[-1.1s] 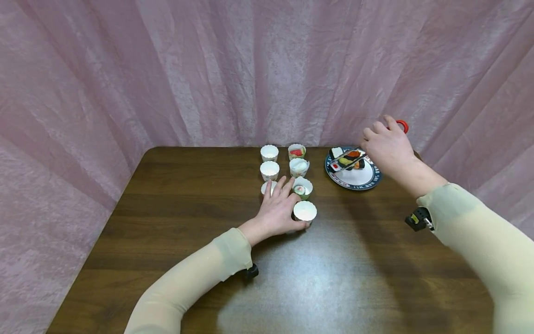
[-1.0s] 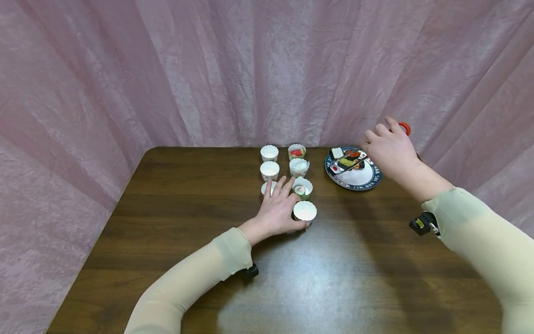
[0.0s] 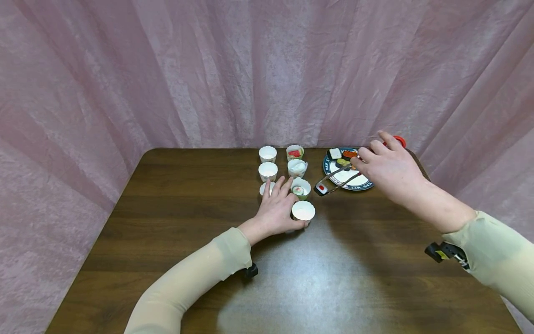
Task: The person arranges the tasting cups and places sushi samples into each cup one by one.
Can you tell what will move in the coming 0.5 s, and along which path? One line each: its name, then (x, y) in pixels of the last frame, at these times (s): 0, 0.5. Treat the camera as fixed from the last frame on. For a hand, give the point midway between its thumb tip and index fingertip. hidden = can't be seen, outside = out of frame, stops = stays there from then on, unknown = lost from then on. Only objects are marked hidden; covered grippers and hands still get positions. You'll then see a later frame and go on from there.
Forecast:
metal tongs with red handles: (357, 169) (338, 184)
white sushi roll with red center: (322, 188) (309, 206)
right hand: (362, 161) (343, 174)

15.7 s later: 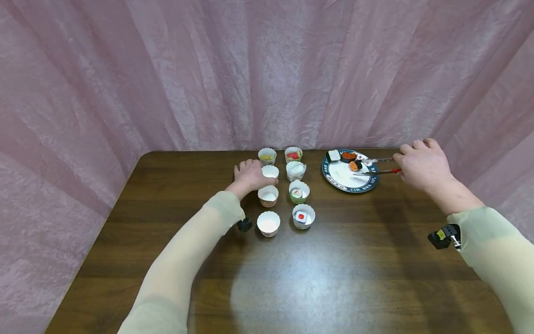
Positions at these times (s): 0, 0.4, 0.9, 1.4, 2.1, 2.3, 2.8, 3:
metal tongs with red handles: (396, 166) (396, 166) (393, 162) (393, 161) (397, 161) (398, 161) (391, 153) (374, 151)
orange-topped sushi: (355, 166) (355, 166) (355, 165) (363, 164) (364, 164) (364, 164) (350, 155) (332, 154)
right hand: (395, 167) (395, 166) (396, 161) (394, 159) (400, 160) (400, 160) (390, 154) (370, 150)

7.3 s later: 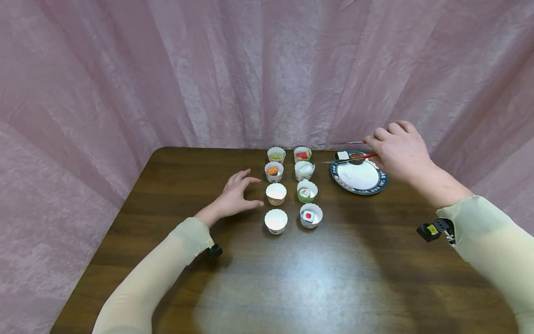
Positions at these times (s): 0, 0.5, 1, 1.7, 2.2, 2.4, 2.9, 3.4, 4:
metal tongs with red handles: (370, 150) (391, 154) (403, 156) (400, 155) (396, 154) (394, 154) (389, 153) (391, 152) (396, 148)
left hand: (259, 192) (265, 195) (268, 195) (271, 194) stops
right hand: (365, 150) (387, 155) (397, 157) (397, 156) (395, 153) (394, 153) (391, 153) (392, 152) (395, 149)

